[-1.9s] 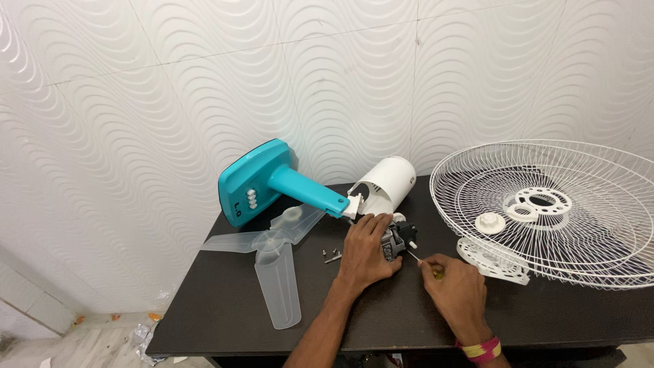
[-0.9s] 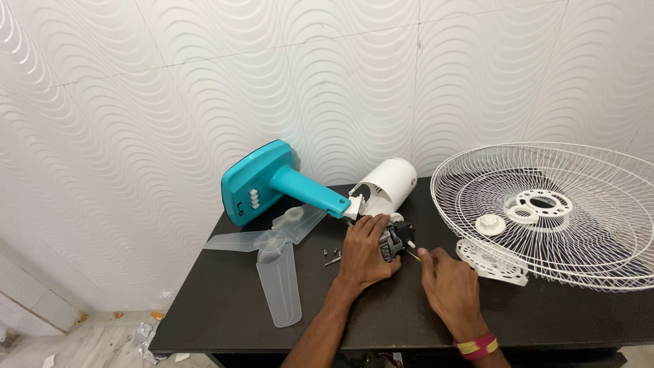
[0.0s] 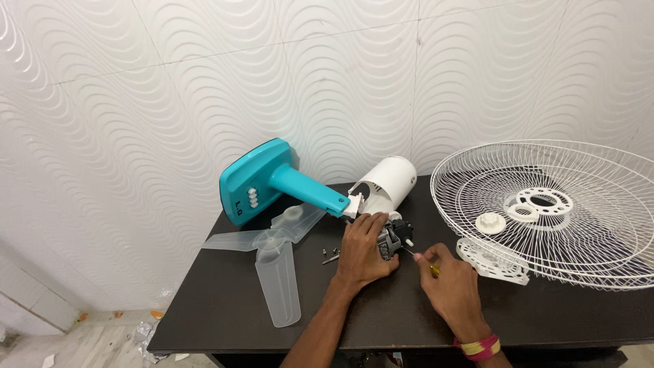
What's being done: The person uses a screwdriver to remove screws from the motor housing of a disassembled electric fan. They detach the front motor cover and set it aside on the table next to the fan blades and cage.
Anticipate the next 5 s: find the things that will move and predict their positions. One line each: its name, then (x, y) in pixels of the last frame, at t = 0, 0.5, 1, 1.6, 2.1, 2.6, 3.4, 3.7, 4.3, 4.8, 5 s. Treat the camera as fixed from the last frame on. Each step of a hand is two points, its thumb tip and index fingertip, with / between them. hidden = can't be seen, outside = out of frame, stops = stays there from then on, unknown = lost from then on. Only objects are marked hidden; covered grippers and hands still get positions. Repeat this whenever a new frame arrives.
yellow-handled screwdriver: (430, 267) (426, 260) (423, 263) (419, 264) (411, 283) stops
right hand: (420, 261)/(429, 264) (422, 261)/(426, 253) (422, 264)/(422, 254) (419, 269)/(422, 260) (406, 250)/(413, 254) (406, 247)/(412, 250) (408, 257)/(419, 243) (408, 261)/(423, 227) (411, 267)/(409, 221) (410, 265)/(411, 225) (409, 265)/(411, 227)

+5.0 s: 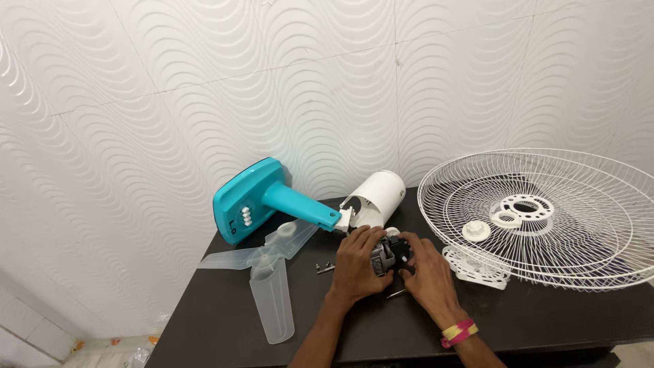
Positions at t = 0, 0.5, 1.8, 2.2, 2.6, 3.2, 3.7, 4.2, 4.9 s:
right hand: (401, 273)/(401, 236) (404, 275)/(405, 239) (404, 276)/(405, 238) (404, 277)/(405, 238) (403, 275)/(407, 239) (405, 273)/(412, 247) (404, 272)/(413, 249) (406, 274)/(417, 246) (411, 265)/(410, 241)

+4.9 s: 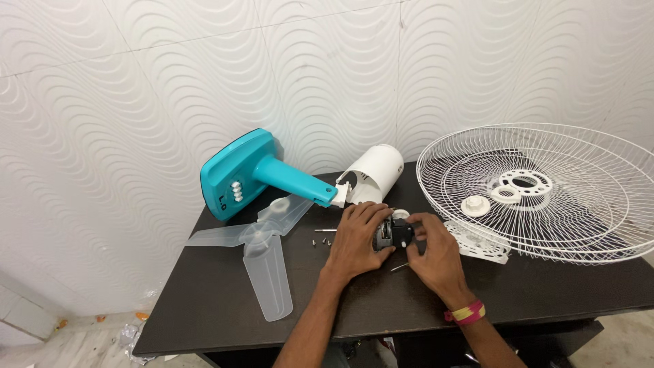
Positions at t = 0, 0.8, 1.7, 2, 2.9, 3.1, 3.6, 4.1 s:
yellow-handled screwdriver: (404, 266) (404, 266) (414, 267) (434, 246) (423, 243) (421, 242) (418, 240) (413, 233)
left hand: (390, 254)/(390, 212) (386, 233)/(378, 206) (390, 243)/(387, 211) (384, 248)/(389, 214) (383, 244)/(389, 213) (384, 245)/(388, 213) (389, 245)/(392, 215) (389, 243)/(392, 214)
right hand: (410, 242)/(409, 218) (426, 246)/(419, 229) (421, 273)/(421, 257) (430, 250)/(434, 239) (417, 244)/(421, 233) (417, 243)/(419, 232) (413, 238)/(419, 240) (420, 243)/(418, 241)

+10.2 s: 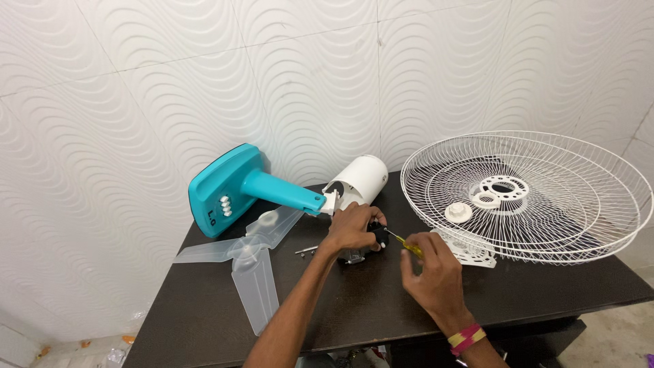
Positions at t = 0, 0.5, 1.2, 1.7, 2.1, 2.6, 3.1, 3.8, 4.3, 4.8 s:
right hand: (403, 251)/(407, 244) (404, 252)/(405, 247) (406, 251)/(408, 243) (404, 247)/(420, 235) (400, 259)/(401, 254) (407, 247)/(409, 243) (408, 255)/(399, 254) (404, 250)/(409, 239) (403, 245)/(416, 238) (405, 253)/(401, 245)

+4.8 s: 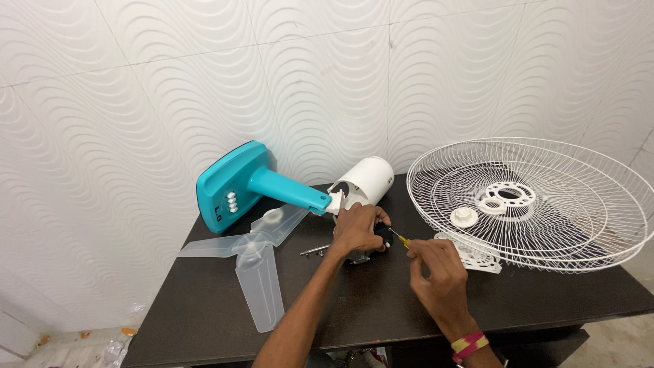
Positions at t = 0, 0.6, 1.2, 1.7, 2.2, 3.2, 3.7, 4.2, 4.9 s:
left hand: (380, 249)/(384, 229) (380, 249)/(384, 228) (381, 250)/(386, 228) (382, 254)/(385, 226) (376, 223)/(378, 218) (375, 227)/(382, 221) (379, 222)/(383, 221) stops
right hand: (413, 255)/(409, 247) (414, 250)/(419, 239) (413, 248)/(417, 244) (418, 253)/(414, 242) (398, 254)/(406, 242) (390, 240)/(395, 225) (405, 239)/(401, 228) (406, 243)/(410, 226) (408, 245)/(413, 237)

